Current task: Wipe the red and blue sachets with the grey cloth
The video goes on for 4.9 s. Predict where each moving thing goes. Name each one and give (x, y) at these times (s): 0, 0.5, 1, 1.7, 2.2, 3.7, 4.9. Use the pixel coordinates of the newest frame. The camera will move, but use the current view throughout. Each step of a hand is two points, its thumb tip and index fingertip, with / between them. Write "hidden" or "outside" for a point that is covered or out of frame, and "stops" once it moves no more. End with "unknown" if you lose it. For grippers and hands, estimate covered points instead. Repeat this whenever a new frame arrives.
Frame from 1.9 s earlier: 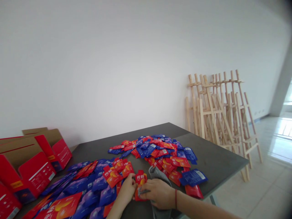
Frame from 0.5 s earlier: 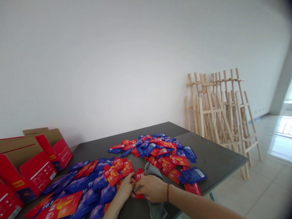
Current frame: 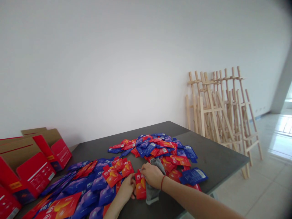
grey cloth: (154, 186) (157, 191) (155, 192) (157, 176) (157, 176) (158, 191) (165, 197)
red sachet: (141, 186) (142, 186) (140, 185) (110, 176) (102, 179) stops
left hand: (136, 184)/(138, 174) (137, 185)/(139, 176) (135, 182)/(135, 173) (104, 173)/(106, 170) (94, 179)/(96, 182) (141, 166)/(142, 171) (138, 177)/(138, 170)
right hand: (145, 176)/(142, 175) (145, 185)/(140, 181) (145, 185)/(142, 180) (143, 195)/(141, 191) (143, 198)/(140, 193) (151, 177)/(144, 173) (152, 190)/(146, 186)

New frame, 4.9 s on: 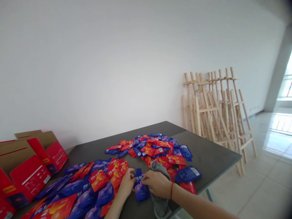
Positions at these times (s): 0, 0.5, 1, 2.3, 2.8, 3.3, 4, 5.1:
grey cloth: (161, 196) (157, 183) (153, 193) (161, 196) (153, 194) (145, 191) (147, 194) (150, 187)
blue sachet: (141, 186) (140, 183) (140, 186) (137, 181) (138, 177) (133, 173) (133, 178) (112, 167)
left hand: (135, 178)/(135, 171) (134, 177)/(135, 171) (135, 177)/(135, 170) (130, 174)/(132, 166) (135, 170)/(134, 165) (133, 168)/(136, 169) (132, 169)/(136, 167) (115, 169)/(115, 162)
right hand: (149, 190)/(142, 186) (148, 206)/(138, 205) (142, 182)/(139, 177) (150, 195)/(140, 191) unknown

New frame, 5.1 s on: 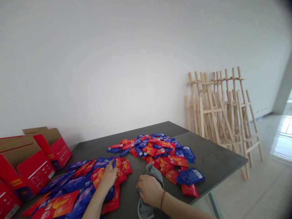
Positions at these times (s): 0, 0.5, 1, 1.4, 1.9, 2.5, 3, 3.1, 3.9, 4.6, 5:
grey cloth: (151, 187) (152, 181) (155, 181) (157, 179) (157, 178) (157, 178) (157, 180) (157, 179) (150, 186) (153, 189) (152, 190)
blue sachet: (113, 165) (101, 175) (94, 185) stops
red sachet: hidden hidden hidden hidden hidden (148, 151) (141, 162) (142, 168) (141, 178) (141, 183) (140, 184)
left hand: (116, 168)/(116, 160) (99, 175)/(98, 169) (117, 170)/(115, 162) (149, 157)/(151, 150) (150, 155)/(153, 153) (149, 154)/(154, 150) (140, 167)/(146, 165) (137, 176)/(144, 174) (138, 177)/(138, 169) (140, 178)/(138, 177) (138, 180)/(137, 177)
right hand: (139, 193)/(137, 190) (138, 196)/(136, 192) (141, 198)/(139, 194) (143, 205)/(141, 197) (142, 204)/(140, 197) (142, 204)/(140, 197) (145, 202)/(138, 197) (148, 197)/(140, 194) (145, 173)/(143, 170) (147, 177)/(143, 175) (145, 180)/(140, 175)

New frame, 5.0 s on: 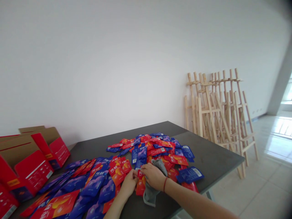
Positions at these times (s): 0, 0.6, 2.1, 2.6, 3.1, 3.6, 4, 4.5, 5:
grey cloth: (152, 189) (159, 192) (157, 192) (156, 192) (157, 182) (153, 191) (157, 179) (156, 181) (158, 188)
red sachet: (141, 183) (142, 182) (141, 186) (141, 186) (142, 183) (141, 184) (141, 183) (140, 182) (130, 172)
left hand: (138, 179)/(138, 176) (140, 178)/(138, 176) (138, 178)/(138, 176) (136, 178)/(138, 176) (135, 177)/(138, 176) (135, 178)/(137, 176) (135, 177)/(138, 176) (135, 177)/(137, 176) (126, 167)/(127, 164)
right hand: (146, 179)/(140, 174) (153, 201)/(144, 202) (148, 187)/(141, 182) (145, 185)/(139, 180) (150, 203)/(140, 202) (146, 178)/(144, 177) (150, 208)/(140, 204) (144, 202)/(135, 199) (148, 190)/(143, 189)

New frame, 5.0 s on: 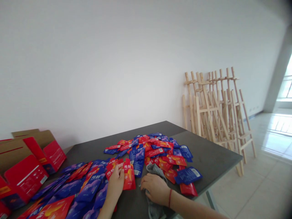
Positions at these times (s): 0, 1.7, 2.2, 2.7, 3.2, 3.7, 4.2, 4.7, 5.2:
grey cloth: (156, 190) (149, 192) (161, 196) (154, 191) (163, 191) (155, 191) (162, 187) (160, 183) (159, 189)
red sachet: (128, 175) hidden (144, 192) (142, 187) (142, 185) (142, 186) (142, 184) (141, 184) (121, 175)
right hand: (146, 193)/(141, 192) (140, 176)/(135, 174) (147, 194)/(139, 193) (145, 173)/(142, 172) (149, 198)/(142, 197) (145, 174)/(144, 175) (150, 199)/(144, 198) (146, 198)/(140, 196) (148, 181)/(146, 181)

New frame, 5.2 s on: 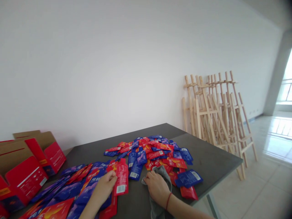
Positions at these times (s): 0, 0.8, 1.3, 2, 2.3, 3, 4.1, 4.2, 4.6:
grey cloth: (159, 192) (158, 192) (158, 192) (156, 197) (157, 198) (161, 200) (160, 197) (158, 198) (157, 200)
red sachet: (121, 178) (94, 175) hidden hidden hidden hidden hidden hidden hidden
blue sachet: (136, 170) (136, 170) (138, 172) (136, 178) (142, 183) (144, 198) (144, 171) (143, 171) (140, 173)
left hand: (117, 176)/(114, 182) (103, 170)/(104, 172) (136, 175)/(134, 172) (136, 177)/(134, 183) (142, 184)/(139, 181) (141, 188)/(139, 190) (140, 179)/(139, 177) (140, 179)/(139, 177) (138, 179)/(136, 176)
right hand: (148, 184)/(146, 184) (147, 184)/(145, 185) (147, 185)/(144, 185) (147, 184)/(140, 181) (145, 186)/(140, 185) (148, 191)/(143, 190) (152, 183)/(148, 183) (150, 185)/(145, 184) (149, 185)/(145, 179)

